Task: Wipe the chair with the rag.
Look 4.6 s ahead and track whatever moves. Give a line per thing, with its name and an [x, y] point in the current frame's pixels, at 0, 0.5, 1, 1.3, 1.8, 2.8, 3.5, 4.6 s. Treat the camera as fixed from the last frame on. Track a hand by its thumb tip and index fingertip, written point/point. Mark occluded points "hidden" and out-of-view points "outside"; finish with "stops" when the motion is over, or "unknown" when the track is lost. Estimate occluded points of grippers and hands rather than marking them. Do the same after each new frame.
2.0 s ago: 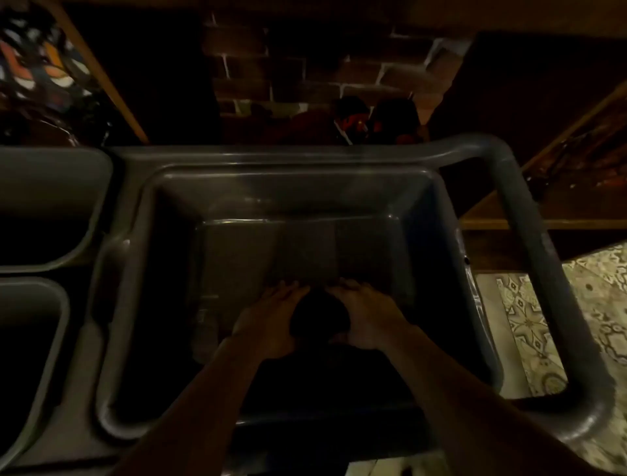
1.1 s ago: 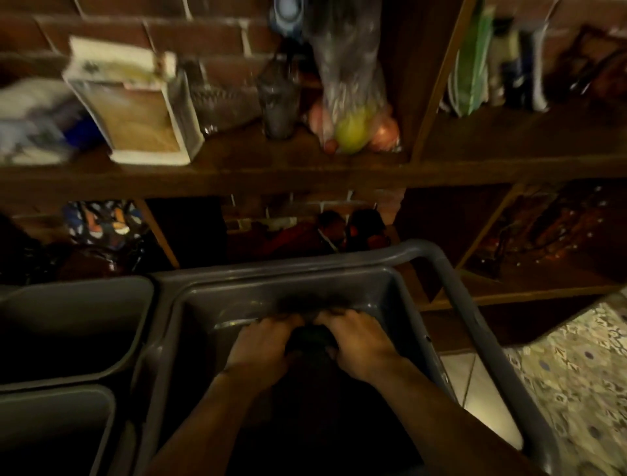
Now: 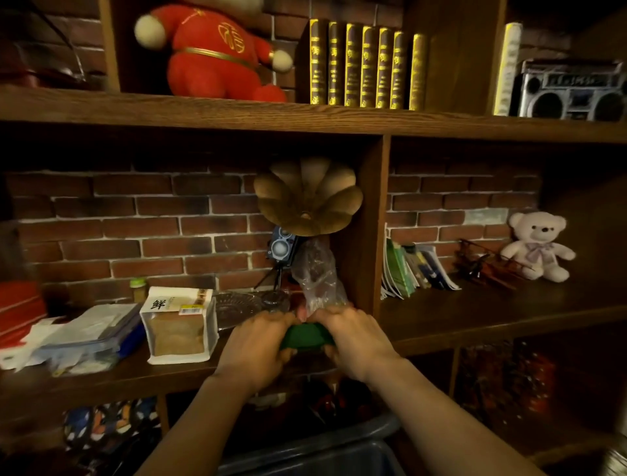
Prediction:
green rag: [306, 337] [480, 362] outside outside outside outside outside outside
left hand: [296, 348]/[302, 321] [468, 372]/[479, 347] outside outside outside outside outside outside
right hand: [326, 343]/[307, 317] [507, 378]/[487, 343] outside outside outside outside outside outside

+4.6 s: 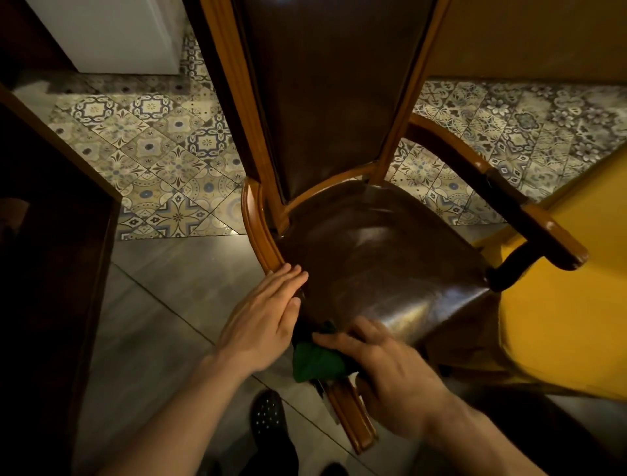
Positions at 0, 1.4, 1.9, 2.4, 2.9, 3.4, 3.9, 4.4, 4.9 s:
green rag: [322, 358] [369, 448] [439, 454] outside outside [533, 118] [518, 137] [491, 163] [486, 170]
left hand: [297, 293]/[308, 268] [342, 335]/[340, 297] outside/[447, 391] outside outside [513, 127]/[545, 93] [505, 145]/[522, 125] [478, 144]/[479, 128] [466, 131]/[463, 119]
right hand: [341, 375]/[310, 325] outside/[371, 429] [453, 469]/[438, 418] outside outside [546, 138]/[541, 82] [534, 153]/[525, 123] [496, 181]/[482, 159] [473, 185]/[473, 157]

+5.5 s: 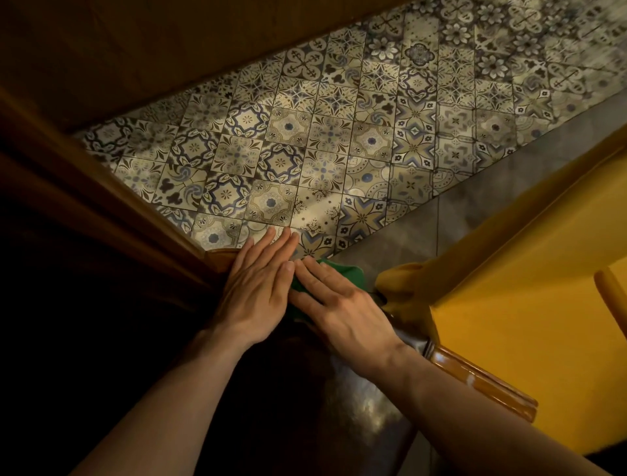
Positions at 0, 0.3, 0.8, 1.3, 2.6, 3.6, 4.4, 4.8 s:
green rag: [333, 287] [336, 296] [351, 312] [481, 342] outside hidden hidden hidden
left hand: [288, 260]/[295, 230] [289, 264]/[296, 231] [294, 265]/[296, 230] [402, 332]/[395, 273] [459, 391]/[451, 326] unknown
right hand: [303, 309]/[287, 279] [318, 321]/[304, 297] [345, 335]/[329, 301] [484, 373]/[492, 337] outside/[587, 452] unknown

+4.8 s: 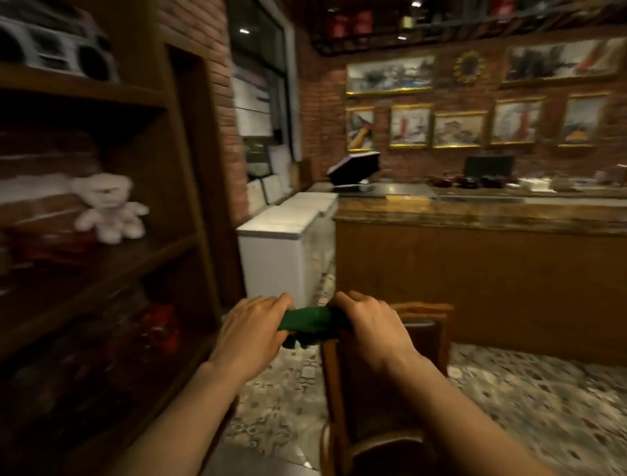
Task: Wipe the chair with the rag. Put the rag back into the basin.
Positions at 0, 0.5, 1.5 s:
green rag: [312, 325] outside outside
left hand: [288, 333]/[288, 320] outside unknown
right hand: [337, 322]/[326, 301] outside outside

